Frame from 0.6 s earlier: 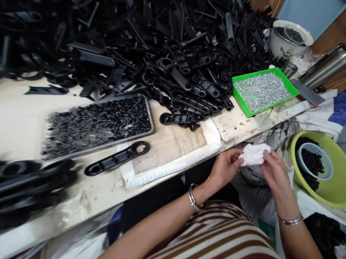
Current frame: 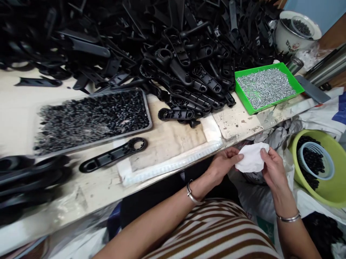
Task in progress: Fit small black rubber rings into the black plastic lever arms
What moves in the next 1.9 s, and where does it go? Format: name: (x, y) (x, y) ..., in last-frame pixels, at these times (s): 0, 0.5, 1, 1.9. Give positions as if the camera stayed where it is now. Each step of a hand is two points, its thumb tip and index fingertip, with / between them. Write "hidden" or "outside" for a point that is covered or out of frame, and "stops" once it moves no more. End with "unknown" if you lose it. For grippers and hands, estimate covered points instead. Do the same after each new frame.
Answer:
white tissue: (251, 158) (249, 159) (256, 167) hidden
left hand: (249, 156)/(242, 157) (244, 151)/(240, 154) (251, 163)/(247, 159) unknown
right hand: (260, 150)/(258, 147) (253, 158)/(251, 154) (260, 167)/(260, 172) unknown

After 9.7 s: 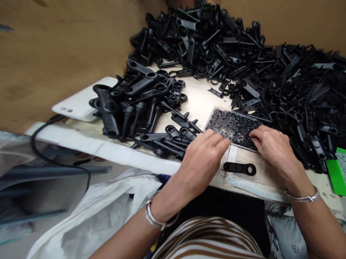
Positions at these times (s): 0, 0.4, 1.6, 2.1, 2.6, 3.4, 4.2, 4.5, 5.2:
black plastic lever arm: (240, 168) (240, 168) (240, 168) (240, 168) hidden hidden (246, 173) stops
small black rubber ring: hidden hidden hidden (259, 165) (258, 169) (262, 172) (255, 175) (254, 174) hidden
left hand: (223, 146)/(226, 153) (234, 130)/(233, 136) (236, 132)/(237, 132) (268, 167)/(256, 162) (264, 173)/(256, 168) (262, 175)/(263, 178) (240, 175)/(243, 174) stops
right hand: (254, 137)/(251, 140) (259, 143)/(254, 142) (254, 150)/(252, 148) (261, 168)/(261, 167) (260, 172)/(257, 170) (267, 176)/(256, 177) (259, 178)/(256, 180) (257, 177)/(255, 179) (253, 177)/(251, 182)

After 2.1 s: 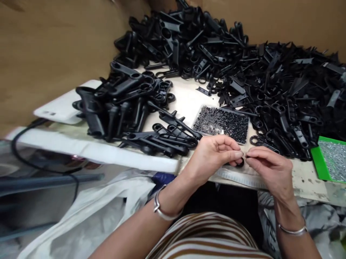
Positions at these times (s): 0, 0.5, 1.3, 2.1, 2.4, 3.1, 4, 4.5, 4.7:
small black rubber ring: (244, 155) (243, 159) (247, 161) (244, 167) (243, 166) hidden hidden hidden hidden
left hand: (250, 155)/(241, 152) (247, 161)/(241, 158) (247, 164)/(248, 167) (228, 167)/(232, 166) (228, 167)/(231, 167) (228, 167)/(232, 167) (223, 167)/(232, 168) (226, 169)/(235, 171) (225, 169)/(234, 173)
right hand: (248, 159)/(247, 157) (246, 162)/(242, 160) (252, 165)/(242, 167) (248, 170)/(245, 172) (246, 168)/(244, 171) (242, 169)/(241, 174) (249, 170)/(242, 174) (245, 163)/(249, 174) (252, 168)/(247, 173)

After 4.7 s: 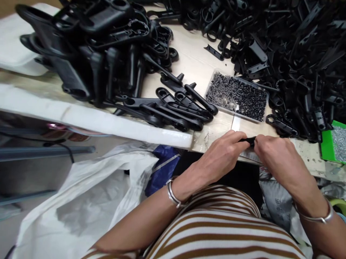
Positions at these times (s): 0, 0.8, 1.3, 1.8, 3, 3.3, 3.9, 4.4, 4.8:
black plastic lever arm: (248, 141) (249, 141) (258, 141) (259, 138) (259, 141) (259, 139) (329, 123) hidden hidden
left hand: (241, 145)/(248, 150) (244, 146)/(249, 149) (252, 149)/(262, 151) (255, 149)/(260, 149) (245, 150)/(267, 149) (243, 149)/(262, 146) (240, 149)/(253, 149) (210, 118)/(209, 117) (208, 129)/(207, 118)
right hand: (265, 146)/(259, 150) (267, 146)/(265, 142) (264, 143)/(264, 133) (266, 140)/(263, 132) (268, 143)/(265, 132) (268, 142)/(263, 129) (335, 119)/(336, 106) (311, 112)/(315, 96) (216, 112)/(212, 108)

